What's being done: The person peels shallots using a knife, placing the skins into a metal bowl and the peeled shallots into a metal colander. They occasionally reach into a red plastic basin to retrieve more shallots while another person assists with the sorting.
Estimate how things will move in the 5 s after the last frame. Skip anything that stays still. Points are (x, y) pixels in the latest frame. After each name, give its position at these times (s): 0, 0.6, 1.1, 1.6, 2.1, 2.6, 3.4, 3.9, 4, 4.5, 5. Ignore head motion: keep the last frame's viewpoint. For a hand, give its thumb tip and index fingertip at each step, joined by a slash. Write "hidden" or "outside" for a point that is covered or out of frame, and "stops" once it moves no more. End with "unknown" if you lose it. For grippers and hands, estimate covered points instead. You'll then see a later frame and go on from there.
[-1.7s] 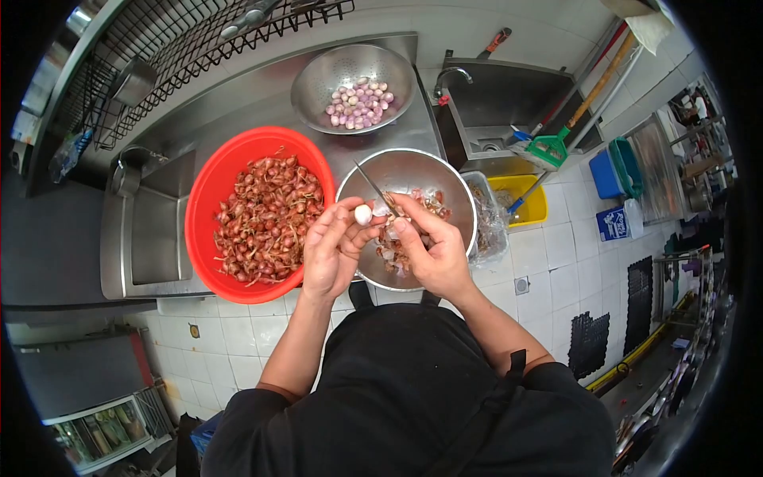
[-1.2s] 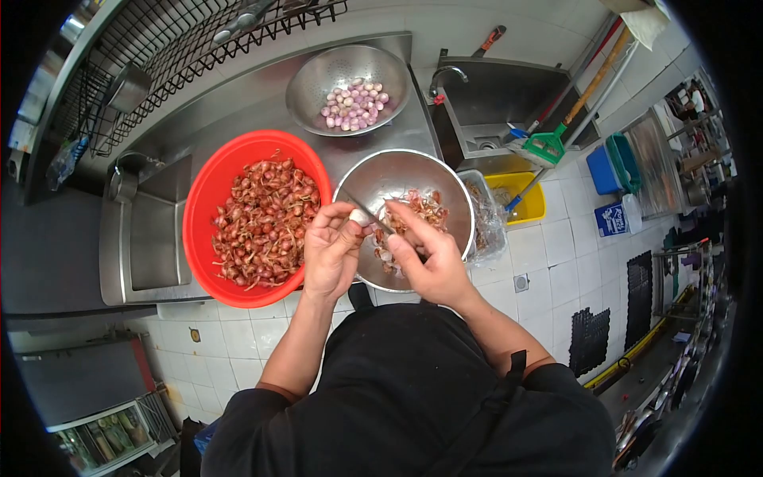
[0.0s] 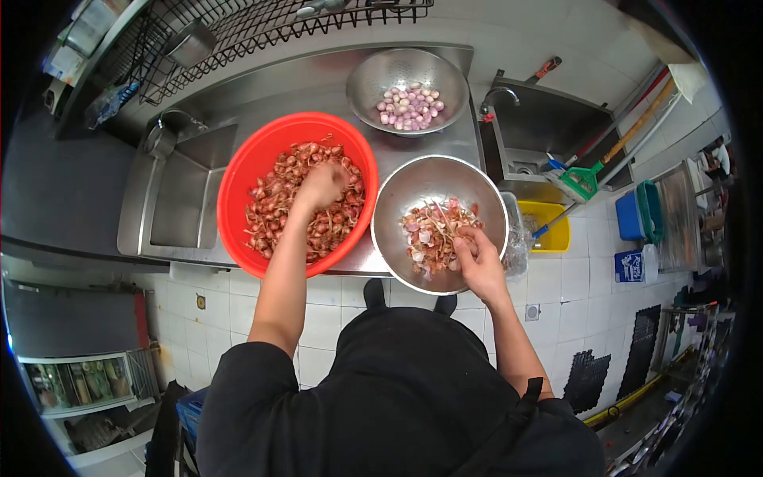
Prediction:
small paring knife: (447, 224) (406, 216) (420, 229) (457, 201) (467, 208) (445, 216) (442, 201) (445, 197) (445, 194) (428, 201) (420, 197)
small shallot: hidden (340, 205) (414, 230) (420, 209) (431, 218) (416, 214) (427, 210) (419, 210) (417, 208) (424, 210) (425, 206)
left hand: (341, 180)/(343, 178) (333, 207)/(333, 191) (413, 230)/(409, 216) (411, 203)/(414, 192) (430, 222)/(429, 204) (414, 220)/(415, 201) (424, 214)/(421, 198) (412, 212)/(409, 197) (412, 215)/(410, 195) (424, 220)/(418, 197) (424, 218)/(418, 196)
right hand: (457, 238)/(457, 232) (424, 241)/(421, 225) (433, 249)/(430, 224) (465, 217)/(452, 210) (473, 212)/(461, 221) (453, 228)/(451, 212) (455, 222)/(445, 204) (462, 223)/(453, 210) (462, 223)/(457, 204) (445, 235)/(439, 203) (442, 231)/(437, 200)

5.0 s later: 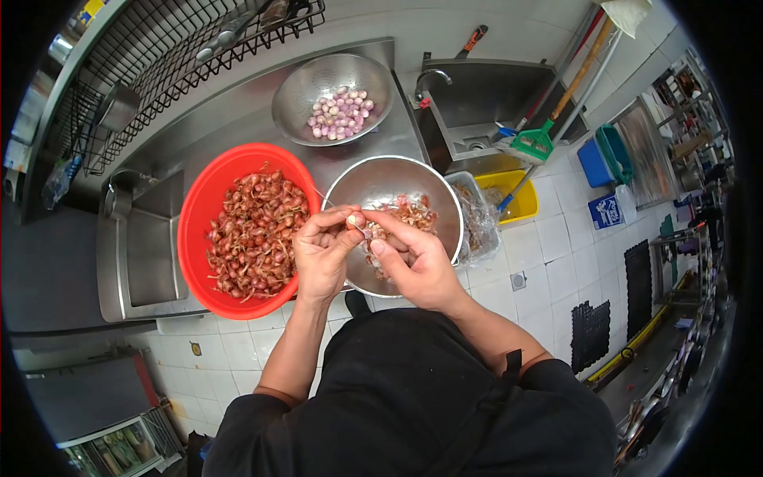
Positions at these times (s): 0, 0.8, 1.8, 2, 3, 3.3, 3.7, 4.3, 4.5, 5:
small paring knife: (346, 213) (360, 225) (355, 224) (354, 220) (373, 205) (375, 217) (366, 224) (364, 247) (362, 244) (403, 200)
small shallot: (355, 221) (356, 229) (356, 230) (355, 230) (352, 229) (351, 229) (351, 233) (354, 236) (356, 237) (354, 222)
left hand: (358, 232)/(345, 212) (354, 242)/(344, 222) (349, 231)/(350, 211) (345, 231)/(350, 211) (343, 232)/(350, 211) (348, 234)/(349, 212) (348, 238)/(348, 215) (348, 238)/(348, 217) (353, 241)/(348, 224) (341, 218)/(351, 213)
right hand: (376, 243)/(366, 210) (382, 250)/(369, 221) (379, 247)/(367, 215) (380, 241)/(366, 216) (390, 230)/(378, 209) (395, 233)/(392, 204) (380, 242)/(368, 217) (385, 259)/(374, 226) (379, 257)/(367, 225) (410, 214)/(400, 211)

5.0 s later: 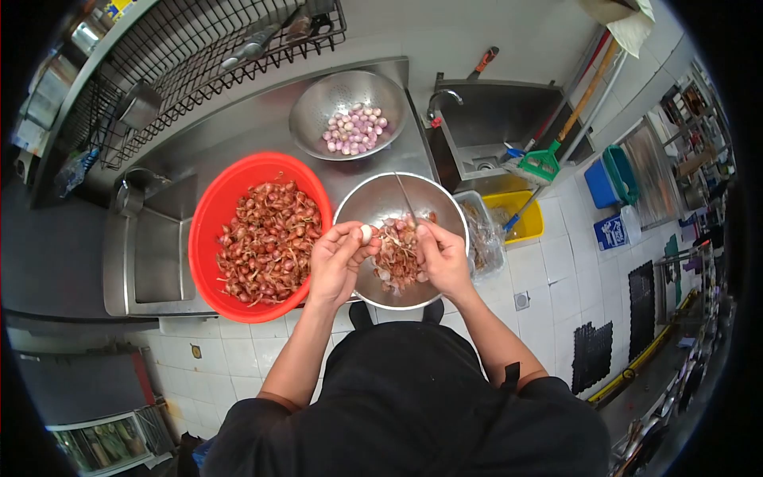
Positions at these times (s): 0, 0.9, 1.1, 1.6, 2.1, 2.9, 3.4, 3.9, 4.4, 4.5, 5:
small paring knife: (412, 215) (396, 243) (395, 245) (368, 250) (380, 243) (377, 231) (378, 233) (384, 219) (406, 205) (415, 196) (377, 244)
round reddish shallot: hidden hidden hidden (311, 226) (373, 245) (379, 245) (381, 247) (379, 237) (380, 232) (375, 233) (367, 243)
left hand: (353, 229)/(363, 224) (256, 247)/(258, 243) (264, 243)/(265, 236) (297, 226)/(300, 207) (369, 243)/(360, 222) (378, 249)/(373, 232) (375, 246)/(376, 234) (377, 245)/(377, 221) (378, 240)/(378, 214) (370, 238)/(372, 215) (368, 242)/(361, 226)
right hand: (419, 228)/(409, 225) (404, 251)/(403, 247) (399, 254)/(397, 248) (383, 267)/(378, 240) (393, 256)/(386, 220) (394, 250)/(386, 233) (396, 252)/(391, 233) (399, 241)/(389, 230) (416, 219)/(403, 208) (424, 209)/(413, 200) (390, 259)/(383, 226)

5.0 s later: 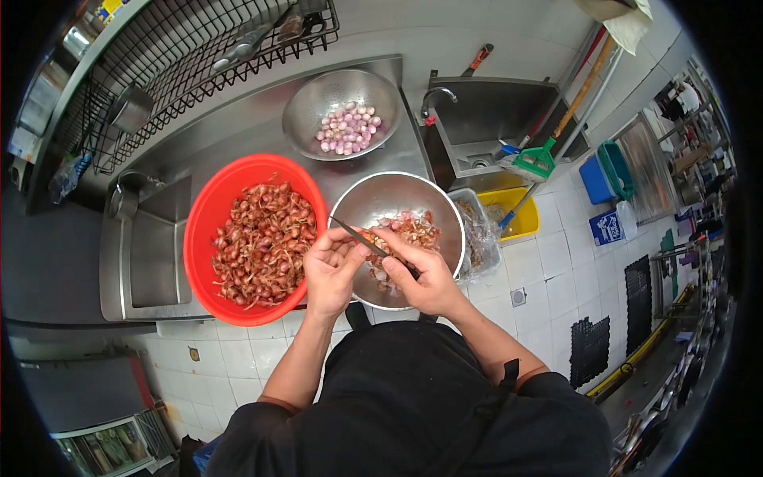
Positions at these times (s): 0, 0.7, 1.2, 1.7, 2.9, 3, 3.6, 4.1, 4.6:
small paring knife: (373, 247) (400, 211) (365, 234) (372, 249) (381, 220) (382, 229) (376, 243) (377, 225) (369, 251)
round reddish shallot: (362, 246) (353, 230) (354, 233) (363, 236) (364, 244) stops
left hand: (363, 244)/(357, 228) (344, 233)/(347, 213) (356, 241)/(345, 226) (362, 245)/(349, 231) (355, 247)/(354, 230) (359, 250)/(351, 233) (363, 252)/(350, 240) (351, 249)/(353, 228) (364, 251)/(355, 228)
right hand: (387, 261)/(378, 229) (418, 220)/(406, 210) (380, 257)/(376, 236) (390, 261)/(386, 223) (398, 251)/(385, 227) (401, 249)/(393, 217) (395, 264)/(382, 232) (398, 257)/(384, 236) (394, 273)/(382, 237)

